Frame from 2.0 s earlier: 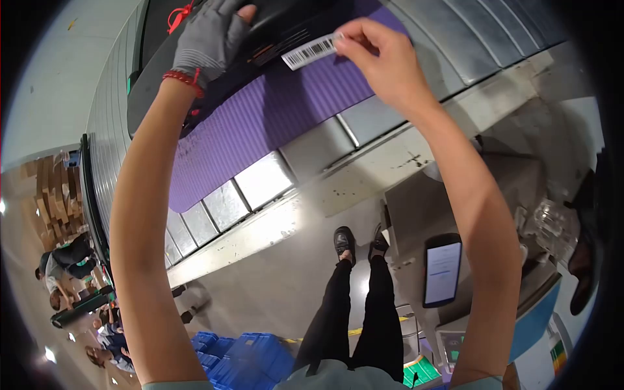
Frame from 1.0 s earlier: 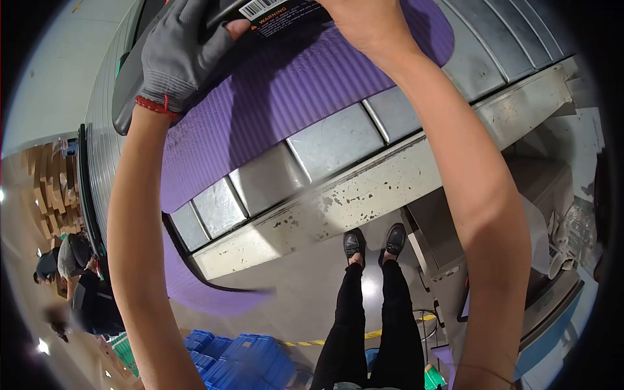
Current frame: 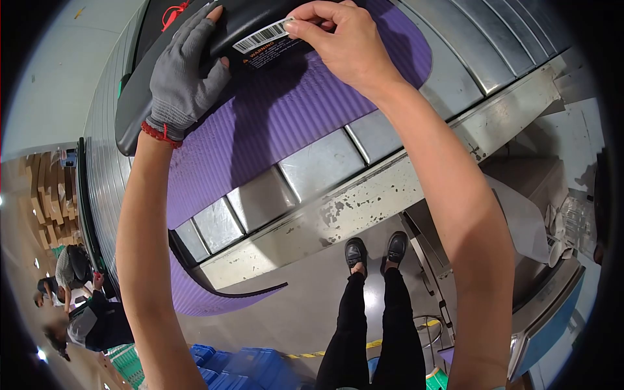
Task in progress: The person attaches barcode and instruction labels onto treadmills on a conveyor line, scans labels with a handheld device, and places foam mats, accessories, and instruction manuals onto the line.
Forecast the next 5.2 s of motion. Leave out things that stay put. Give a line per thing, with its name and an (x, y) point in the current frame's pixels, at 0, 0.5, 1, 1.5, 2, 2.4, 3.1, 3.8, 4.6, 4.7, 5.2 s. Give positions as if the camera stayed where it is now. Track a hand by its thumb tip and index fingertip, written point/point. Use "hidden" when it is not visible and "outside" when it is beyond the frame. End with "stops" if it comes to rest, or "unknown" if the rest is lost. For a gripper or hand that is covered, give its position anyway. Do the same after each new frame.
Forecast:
white barcode label: (263, 37) (264, 35) (263, 34) (279, 27) (220, 60) stops
sheet of green instruction labels: (436, 380) (436, 380) (436, 380) (436, 380) (436, 380) (436, 380) (436, 380) (435, 384) (429, 384) (430, 389) outside
left hand: (233, 52)/(230, 2) (235, 50)/(231, 4) (241, 46)/(223, 6) (265, 20)/outside (420, 217)/(448, 182) (421, 371)/(423, 364) (440, 374)/(439, 371) (436, 378)/(440, 374) (436, 366)/(437, 362) (437, 368)/(438, 364) outside
right hand: (299, 19)/(302, 15) (300, 18)/(302, 13) (291, 23)/(295, 17) (292, 17)/(314, 7) (392, 346)/(392, 346) (421, 384)/(426, 382) (425, 381)/(438, 382) (431, 379)/(444, 376) outside outside outside

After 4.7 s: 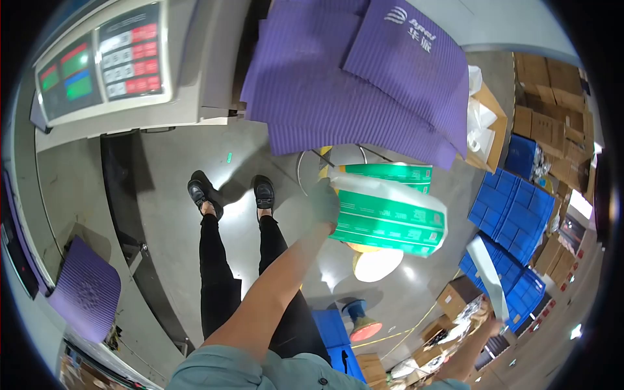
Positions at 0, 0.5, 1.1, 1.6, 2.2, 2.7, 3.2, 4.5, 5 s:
sheet of green instruction labels: (388, 216) (365, 264) hidden hidden hidden hidden hidden hidden (379, 178)
left hand: (332, 189)/(330, 182) (271, 291)/(281, 263) unknown
right hand: (492, 298)/(497, 297) (325, 306)/(325, 296) (49, 287)/(47, 276) unknown

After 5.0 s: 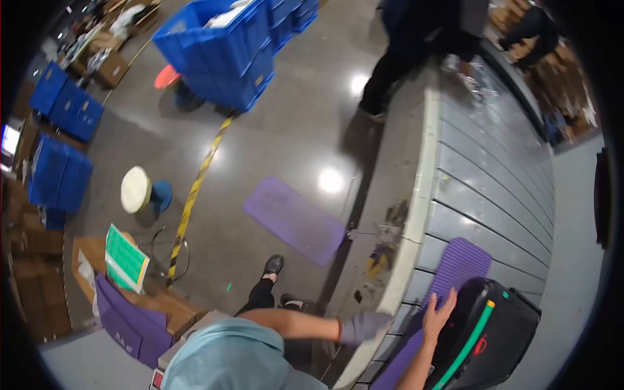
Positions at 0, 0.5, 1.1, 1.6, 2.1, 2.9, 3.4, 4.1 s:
purple ribbed foam mat: (294, 220) (294, 220) (290, 220) (278, 214) (252, 201) (441, 238) outside outside
left hand: (379, 337)/(386, 331) (272, 242)/(270, 243) (284, 234)/(276, 241) unknown
right hand: (438, 298)/(453, 290) (445, 285)/(447, 272) (421, 278)/(433, 273) unknown

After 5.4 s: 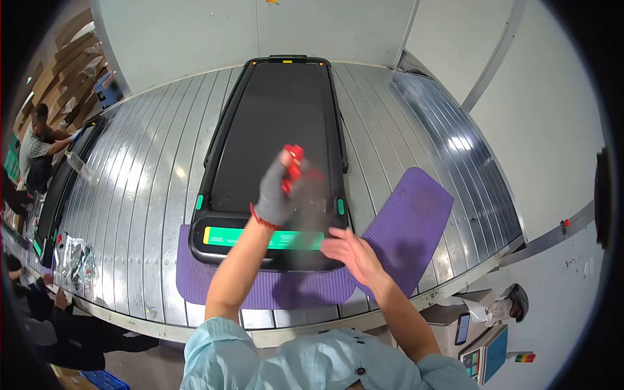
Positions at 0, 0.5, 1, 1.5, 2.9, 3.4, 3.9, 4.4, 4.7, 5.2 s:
red safety key with cord: (293, 164) (396, 255) (398, 261) (421, 265) (430, 236) (429, 239) (436, 238) (339, 231) (296, 226) (280, 233)
left hand: (287, 157)/(299, 163) (392, 267)/(388, 250) (399, 241)/(398, 233) (418, 256)/(417, 254) (423, 237)/(419, 232) (421, 242)/(422, 235) (425, 234)/(420, 233) (334, 232)/(333, 232) (292, 217)/(291, 210) (321, 205)/(321, 198)
right hand: (349, 232)/(334, 232) (403, 246)/(395, 246) (413, 265)/(409, 259) (424, 255)/(419, 253) (427, 272)/(429, 255) (440, 253)/(443, 241) (441, 257)/(442, 253) (416, 267)/(417, 256) (412, 281)/(411, 272) (412, 304)/(412, 297)

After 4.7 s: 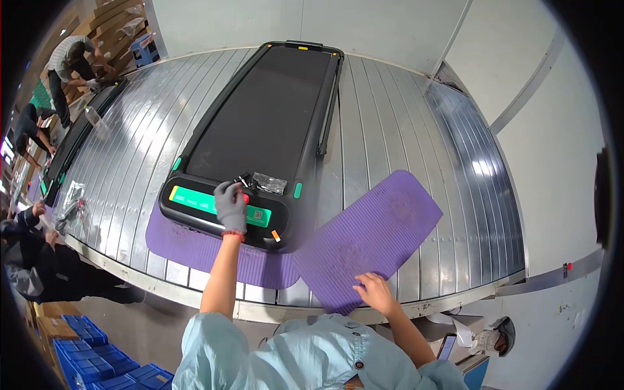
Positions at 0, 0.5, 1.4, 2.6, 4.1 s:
red safety key with cord: (244, 198) (227, 201) (227, 201) hidden hidden
black remote in clear plastic bag: (269, 183) (276, 185) (262, 379) outside outside
left hand: (241, 189)/(241, 182) (278, 184)/(282, 179) (248, 375)/(245, 361) outside outside
right hand: (356, 288)/(357, 279) (353, 313)/(356, 307) (274, 379)/(272, 369) outside outside

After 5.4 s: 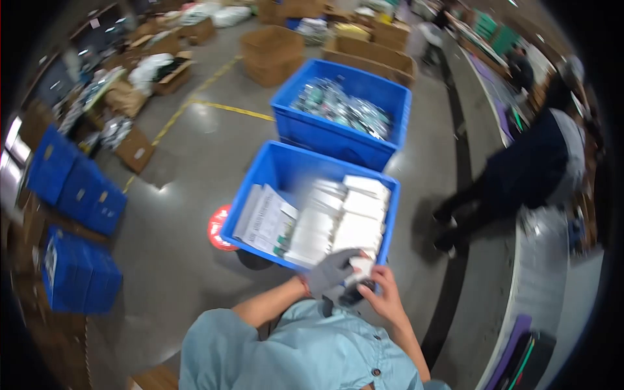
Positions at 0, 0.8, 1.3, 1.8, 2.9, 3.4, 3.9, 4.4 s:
black remote in clear plastic bag: (355, 292) (377, 287) (401, 263) (369, 262) hidden hidden hidden hidden
small white cardboard box: (359, 270) (359, 292) (370, 292) (360, 295) (360, 294) (355, 291) (367, 283) (365, 308)
left hand: (357, 270)/(364, 254) (358, 261)/(364, 262) (374, 264)/(378, 264) (365, 270)/(366, 260) (364, 272)/(365, 263) (360, 264)/(357, 262) (316, 230)/(315, 228) (284, 214)/(279, 211)
right hand: (363, 287)/(369, 279) (389, 282)/(390, 275) (412, 259)/(415, 254) (373, 265)/(375, 252) (370, 264)/(370, 267) (369, 264)/(369, 266) (377, 268)/(381, 265) (380, 296)/(381, 300)

